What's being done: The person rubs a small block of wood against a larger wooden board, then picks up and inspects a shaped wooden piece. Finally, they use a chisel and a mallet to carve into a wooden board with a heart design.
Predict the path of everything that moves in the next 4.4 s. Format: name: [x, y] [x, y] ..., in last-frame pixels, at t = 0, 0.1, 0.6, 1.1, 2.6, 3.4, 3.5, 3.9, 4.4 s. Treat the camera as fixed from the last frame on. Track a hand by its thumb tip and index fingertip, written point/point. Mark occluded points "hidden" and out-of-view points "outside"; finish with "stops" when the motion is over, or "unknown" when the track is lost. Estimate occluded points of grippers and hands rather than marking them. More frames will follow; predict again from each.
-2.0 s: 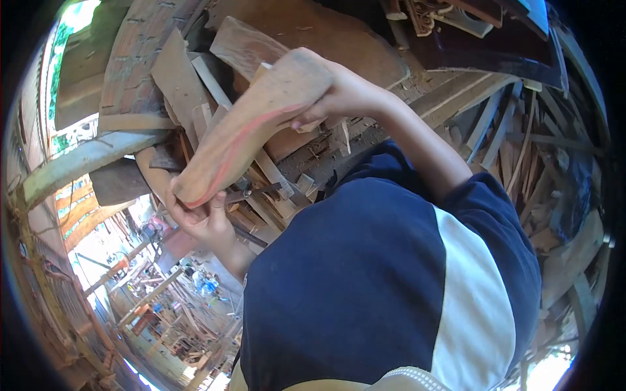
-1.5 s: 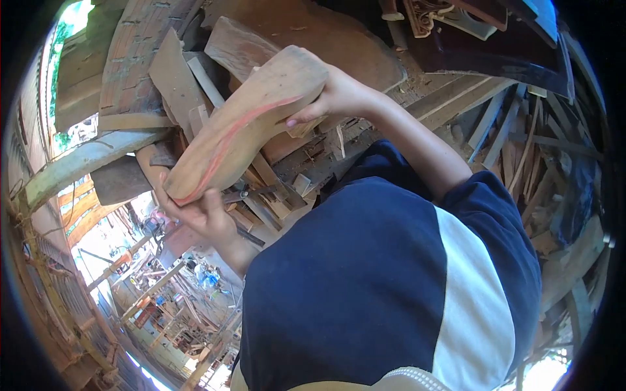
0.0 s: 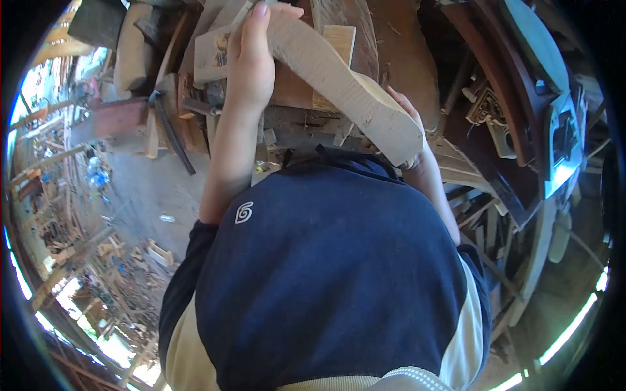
curved shaped wooden piece: [337, 83] [343, 79] [322, 77] [327, 82] outside outside stops
small pale wooden block: [337, 49] [337, 49] hidden hidden [332, 61] [333, 63] stops
left hand: [259, 13]/[291, 7] [256, 11]/[286, 5] [240, 76]/[253, 42] [288, 118]/[253, 78] outside unknown
right hand: [396, 87]/[364, 89] [394, 89]/[361, 92] [389, 108]/[385, 81] [370, 99]/[389, 76] [325, 64]/[355, 34] unknown

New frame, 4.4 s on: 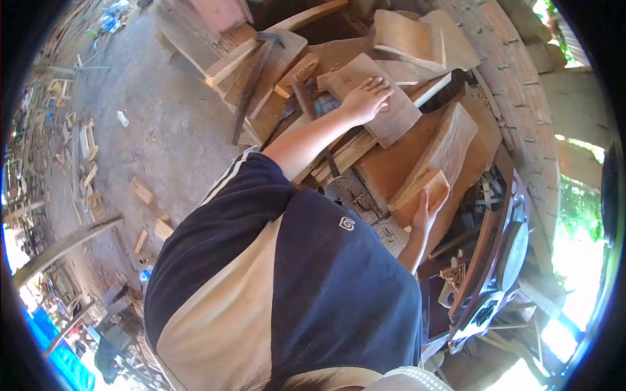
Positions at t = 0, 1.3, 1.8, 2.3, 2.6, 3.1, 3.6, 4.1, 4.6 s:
wide chisel with brown wooden handle: [313, 119] [313, 119] [313, 119] [313, 119] [313, 119] [313, 119] [328, 126] [413, 181] [439, 201]
rectangular wooden stick mallet: [297, 146] [297, 146] [297, 146] [297, 146] [297, 146] [297, 146] [277, 128] [281, 80] [273, 77]
left hand: [386, 104]/[390, 89] [349, 101]/[343, 74] [341, 98]/[339, 86] [293, 89]/[285, 74] [296, 109]/[293, 80] [299, 110]/[295, 92] [281, 135]/[268, 124] [284, 97]/[267, 76] [314, 139]/[316, 116]
right hand: [425, 190]/[447, 188] [427, 192]/[447, 188] [427, 192]/[446, 188] [427, 193]/[445, 189] [428, 192]/[445, 188] [415, 188]/[433, 182] [330, 153]/[341, 152] [396, 202]/[395, 205] [418, 219]/[416, 223]

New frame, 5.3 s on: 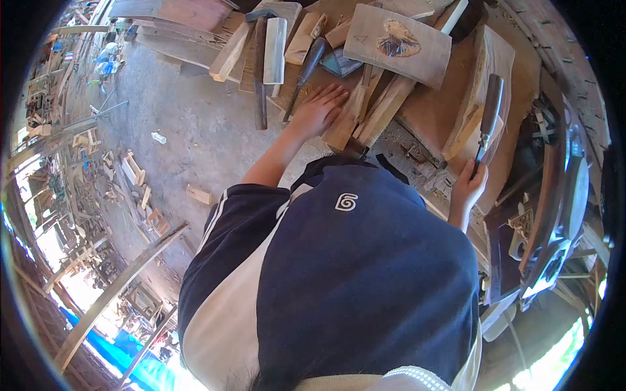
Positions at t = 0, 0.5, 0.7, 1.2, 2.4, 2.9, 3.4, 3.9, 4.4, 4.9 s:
wooden board with carved heart: [397, 45] [397, 45] [397, 45] [398, 43] [307, 78] [316, 79] [312, 81] [309, 76] [364, 72] [251, 83]
wide chisel with brown wooden handle: [485, 135] [490, 141] [486, 139] [492, 143] [488, 140] [483, 132] [484, 137] [484, 136] [494, 141] [523, 137]
small pale wooden block: [472, 145] [472, 145] [472, 145] [472, 145] [472, 145] [472, 145] [472, 145] [472, 145] [471, 137] [477, 116]
left hand: [340, 110]/[346, 94] [336, 126]/[333, 112] [323, 136]/[315, 133] [359, 31]/[341, 32] [291, 118]/[280, 112] [316, 119]/[296, 111] [313, 120]/[299, 113] [307, 116]/[294, 109] [338, 122]/[321, 95] [239, 135]/[226, 117]
right hand: [471, 160]/[472, 165] [472, 159]/[471, 164] [472, 159]/[472, 166] [472, 160]/[472, 167] [474, 160]/[472, 164] [471, 157]/[471, 162] [472, 157]/[472, 161] [472, 157]/[472, 161] [455, 152]/[477, 164] [463, 137]/[490, 133]

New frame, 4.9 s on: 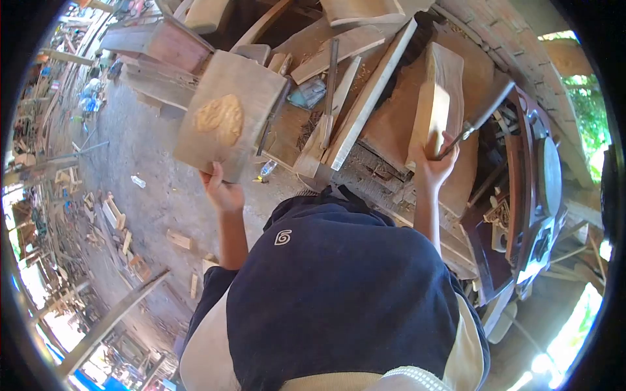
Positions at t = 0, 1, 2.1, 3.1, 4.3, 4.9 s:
wooden board with carved heart: [229, 115] [377, 127] [437, 158] stops
wide chisel with brown wooden handle: [471, 125] [513, 130] [372, 150] [231, 225] [464, 211] [472, 202]
rectangular wooden stick mallet: [248, 90] [248, 90] [248, 90] [246, 88] [486, 202] [491, 215]
small pale wooden block: [429, 122] [348, 56] stops
left hand: [219, 162]/[207, 146] [338, 146]/[332, 121] [397, 173]/[390, 159] [243, 222]/[239, 223] [468, 230]/[480, 224] [485, 220]/[489, 218]
right hand: [419, 142]/[442, 133] [489, 142]/[490, 141] [369, 200]/[366, 197] [239, 114]/[259, 113] [465, 208]/[469, 195] [465, 229]/[470, 222]

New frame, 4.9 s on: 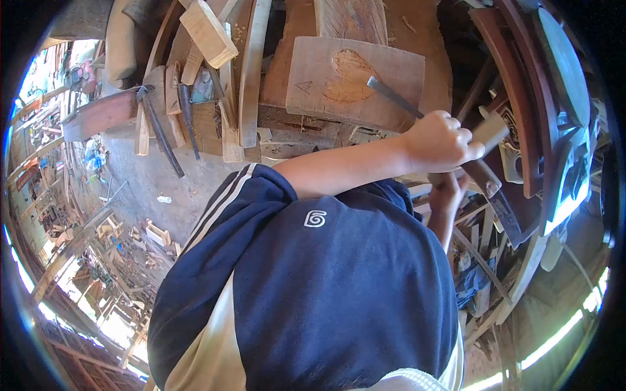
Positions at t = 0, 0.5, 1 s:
wide chisel with brown wooden handle: [430, 129] [442, 115] [444, 116]
rectangular wooden stick mallet: [482, 139] [496, 189] [510, 209]
left hand: [463, 155]/[469, 150] [475, 144]/[485, 126] [477, 142]/[490, 128]
right hand: [445, 166]/[456, 152] [486, 200]/[491, 183] [498, 222]/[500, 200]

